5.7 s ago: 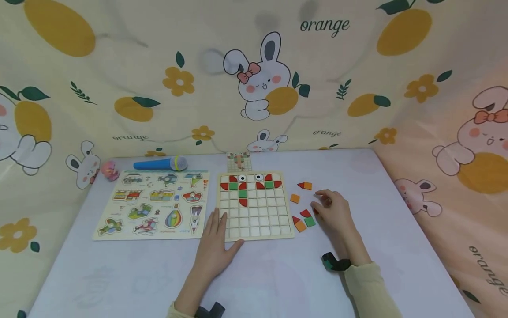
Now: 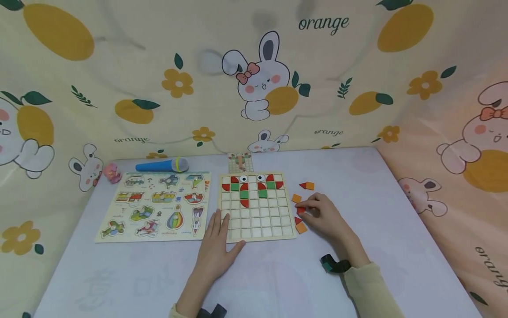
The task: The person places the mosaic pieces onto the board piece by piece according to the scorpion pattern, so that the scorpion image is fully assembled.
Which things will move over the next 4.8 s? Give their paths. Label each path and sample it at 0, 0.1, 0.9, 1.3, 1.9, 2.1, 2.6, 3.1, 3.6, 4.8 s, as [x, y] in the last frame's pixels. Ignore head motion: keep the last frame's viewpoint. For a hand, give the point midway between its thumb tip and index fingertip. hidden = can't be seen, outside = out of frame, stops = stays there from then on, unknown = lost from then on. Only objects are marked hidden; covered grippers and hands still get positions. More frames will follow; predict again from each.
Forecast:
orange square mosaic piece: [301, 228] [301, 228] [303, 222] [306, 222] [307, 213] [308, 210] [270, 202] [263, 204] stops
right hand: [303, 211] [304, 211] [303, 223] [305, 223] [309, 213] [309, 209] [272, 203] [264, 205] [266, 204] [265, 200]

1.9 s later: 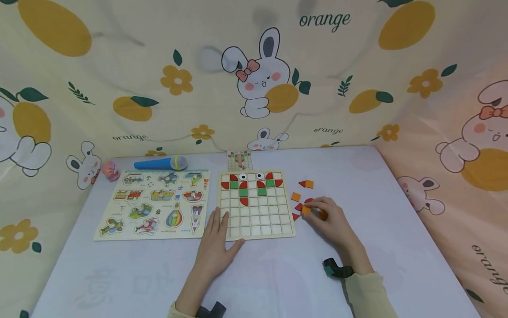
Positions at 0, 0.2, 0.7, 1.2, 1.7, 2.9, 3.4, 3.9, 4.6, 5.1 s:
orange square mosaic piece: [306, 211] [308, 208] [269, 200] [263, 202] stops
right hand: [308, 211] [308, 207] [271, 201] [264, 203] [266, 202] [265, 198] [264, 200] [265, 199] [277, 191] [314, 183]

